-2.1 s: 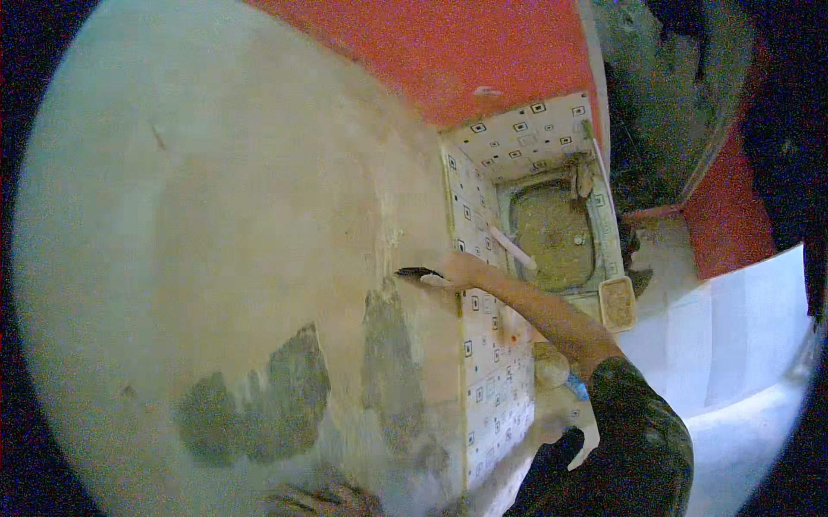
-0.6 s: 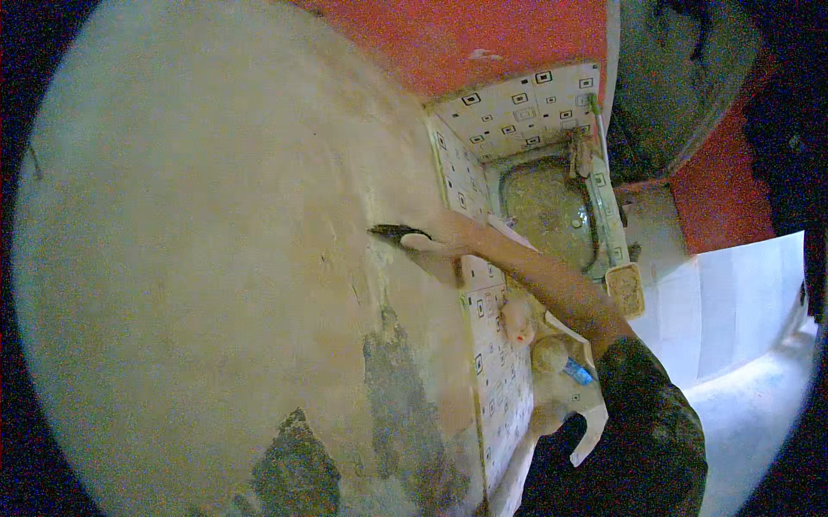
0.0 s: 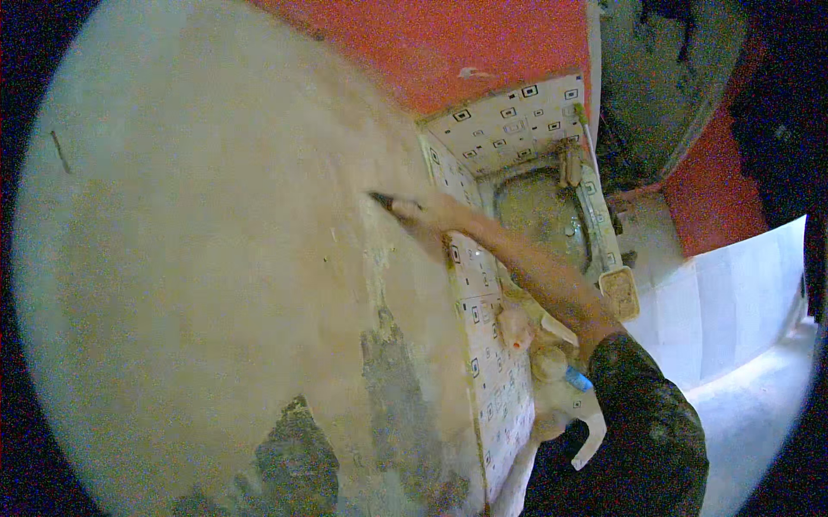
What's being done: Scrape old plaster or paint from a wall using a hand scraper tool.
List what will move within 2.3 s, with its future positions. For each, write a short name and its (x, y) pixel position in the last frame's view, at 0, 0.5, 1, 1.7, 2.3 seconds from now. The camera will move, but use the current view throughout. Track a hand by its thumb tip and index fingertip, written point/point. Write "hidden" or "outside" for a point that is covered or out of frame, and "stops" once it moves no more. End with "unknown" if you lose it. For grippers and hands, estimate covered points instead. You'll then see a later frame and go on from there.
black metal hand scraper: (388, 203) (399, 167) (597, 393) (692, 381) (672, 351)
right hand: (395, 207)/(392, 201) (401, 190)/(407, 202) (600, 395)/(602, 396) (690, 391)/(687, 394) (674, 366)/(671, 375)

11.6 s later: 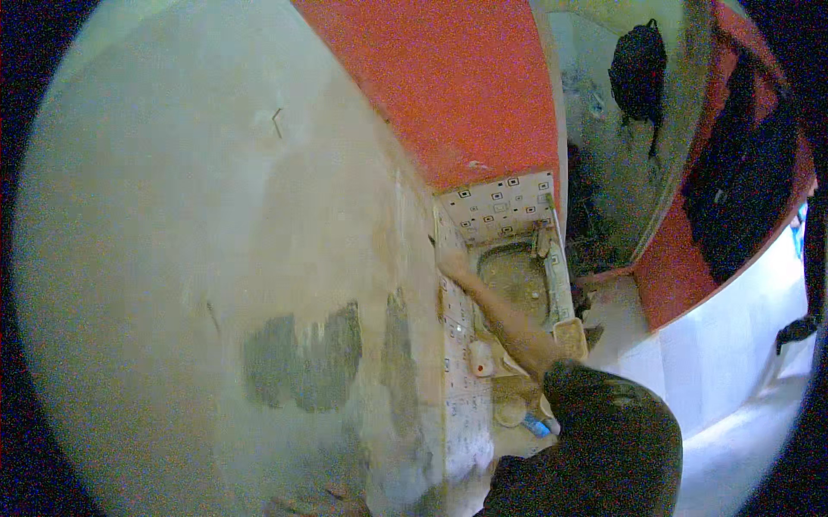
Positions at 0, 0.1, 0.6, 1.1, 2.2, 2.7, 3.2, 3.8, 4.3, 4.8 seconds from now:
black metal hand scraper: (433, 244) (453, 291) (563, 394) (568, 399) (563, 449) (560, 449) (552, 452) (569, 434) (567, 446) (562, 452)
left hand: (319, 480)/(274, 491) (316, 478)/(272, 488) (403, 478)/(385, 473) (516, 441)/(517, 434) (547, 443)/(544, 448) (534, 447)/(533, 451) (517, 447)/(519, 451) (574, 457)/(570, 452) (566, 455)/(560, 458) (563, 460)/(559, 452)
right hand: (436, 250)/(439, 246) (455, 301)/(458, 301) (561, 396)/(567, 401) (572, 390)/(569, 407) (567, 438)/(559, 455) (576, 458)/(561, 457) (575, 461)/(562, 456) (589, 456)/(577, 454) (581, 469)/(572, 462) (575, 477)/(570, 472)

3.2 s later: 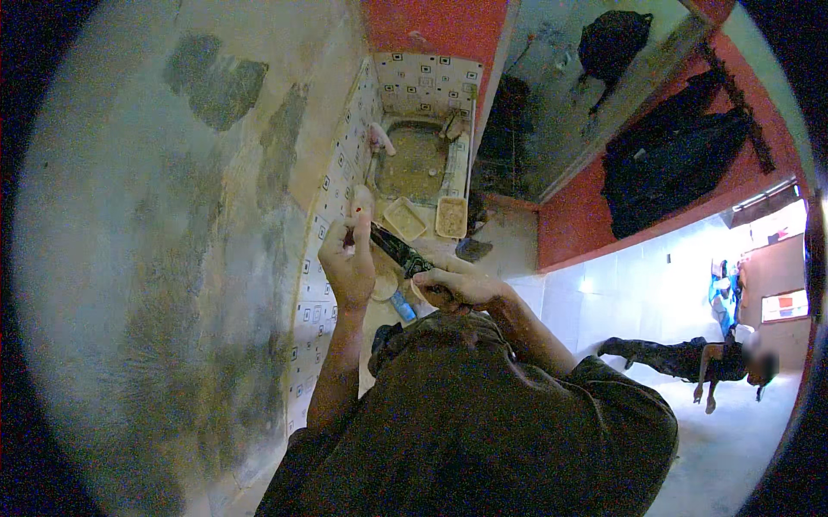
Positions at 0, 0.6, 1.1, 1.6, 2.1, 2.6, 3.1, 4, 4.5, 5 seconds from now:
black metal hand scraper: (401, 253) (422, 240) (416, 245) (410, 245) (412, 248) (416, 246) (420, 256) (442, 249) (439, 257) (433, 261)
left hand: (363, 219)/(366, 233) (421, 255)/(418, 254) (415, 261)/(408, 264) (409, 258)/(407, 253) (416, 253)/(412, 259) (406, 245)/(406, 249) (390, 231)/(390, 232) (421, 245)/(419, 241) (424, 237)/(425, 240) (410, 234)/(414, 241)
right hand: (425, 281)/(413, 277) (439, 273)/(428, 272) (428, 278)/(420, 273) (419, 282)/(416, 279) (420, 286)/(418, 286) (442, 280)/(430, 274) (444, 277)/(433, 270) (453, 268)/(461, 252) (442, 279)/(457, 263) (435, 283)/(452, 267)

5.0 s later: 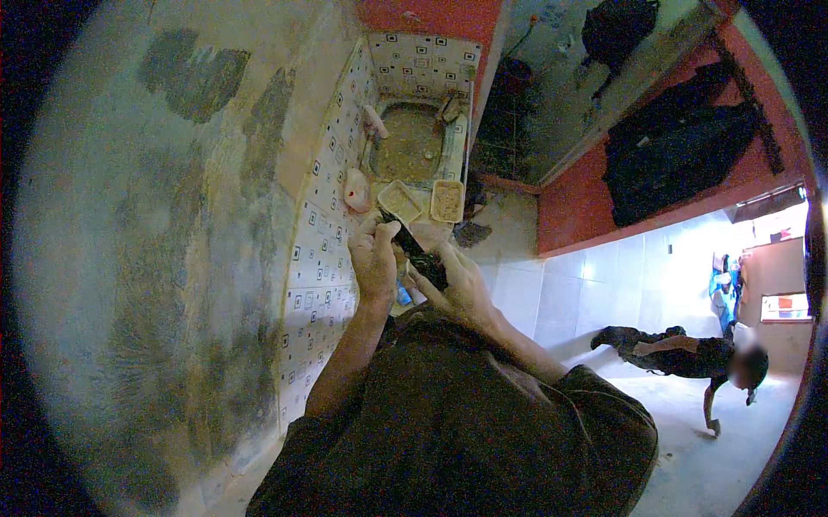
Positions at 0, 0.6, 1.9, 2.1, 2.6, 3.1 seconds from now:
black metal hand scraper: (415, 252) (412, 251) (443, 222) (440, 222) (405, 229) (390, 236)
left hand: (391, 224)/(395, 231) (389, 223)/(396, 230) (433, 208)/(422, 177) (415, 183)/(420, 185) (380, 195)/(386, 207) (344, 205)/(351, 213)
right hand: (417, 275)/(436, 258) (414, 274)/(431, 258) (438, 243)/(454, 235) (435, 243)/(450, 235) (410, 250)/(418, 243) (404, 253)/(412, 244)

